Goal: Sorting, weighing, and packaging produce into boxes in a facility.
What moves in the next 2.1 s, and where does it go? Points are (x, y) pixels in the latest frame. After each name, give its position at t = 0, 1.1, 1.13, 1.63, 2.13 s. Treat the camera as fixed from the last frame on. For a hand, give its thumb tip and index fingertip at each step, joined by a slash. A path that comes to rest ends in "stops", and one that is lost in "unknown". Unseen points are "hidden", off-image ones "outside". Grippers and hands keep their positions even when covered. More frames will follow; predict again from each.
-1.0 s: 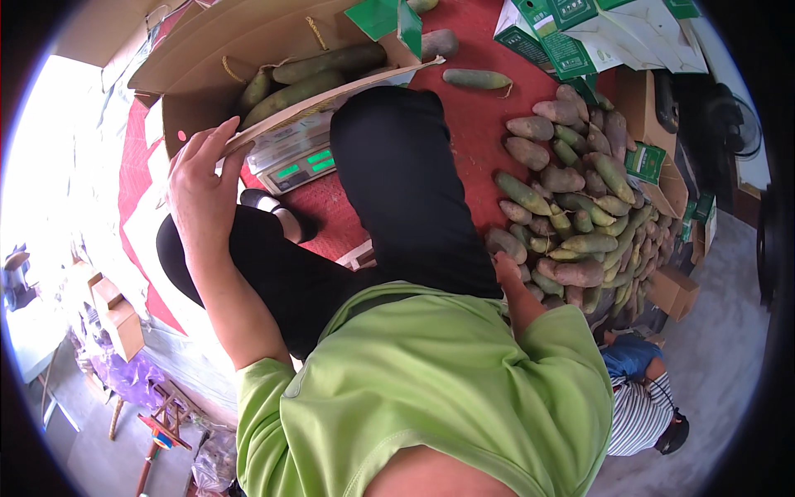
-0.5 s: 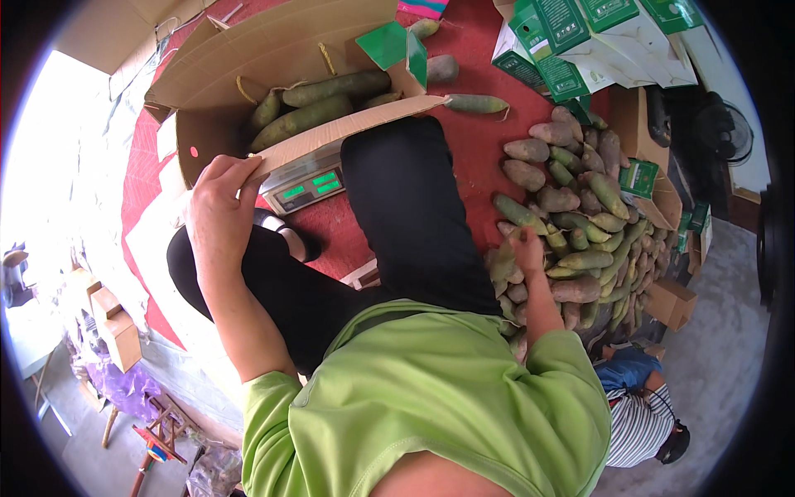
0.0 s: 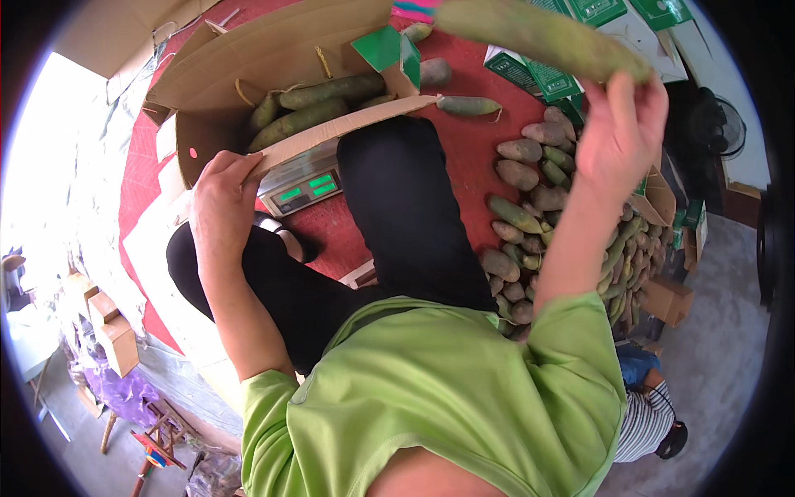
long thick green radish: (544, 40) (383, 85) stops
oblong grey-brown radish: (499, 265) (476, 194) (472, 188) (454, 158) (454, 158)
short brown radish: hidden (551, 171) (548, 166) (507, 103) (507, 103)
left hand: (255, 174)/(258, 157) (242, 166)/(249, 148) (242, 165)/(249, 147) (238, 168)/(246, 147) (246, 174)/(251, 151)
right hand: (615, 76)/(625, 57) (451, 240)/(454, 233) (455, 239)/(457, 232) (459, 232)/(464, 227) (461, 208)/(474, 198)

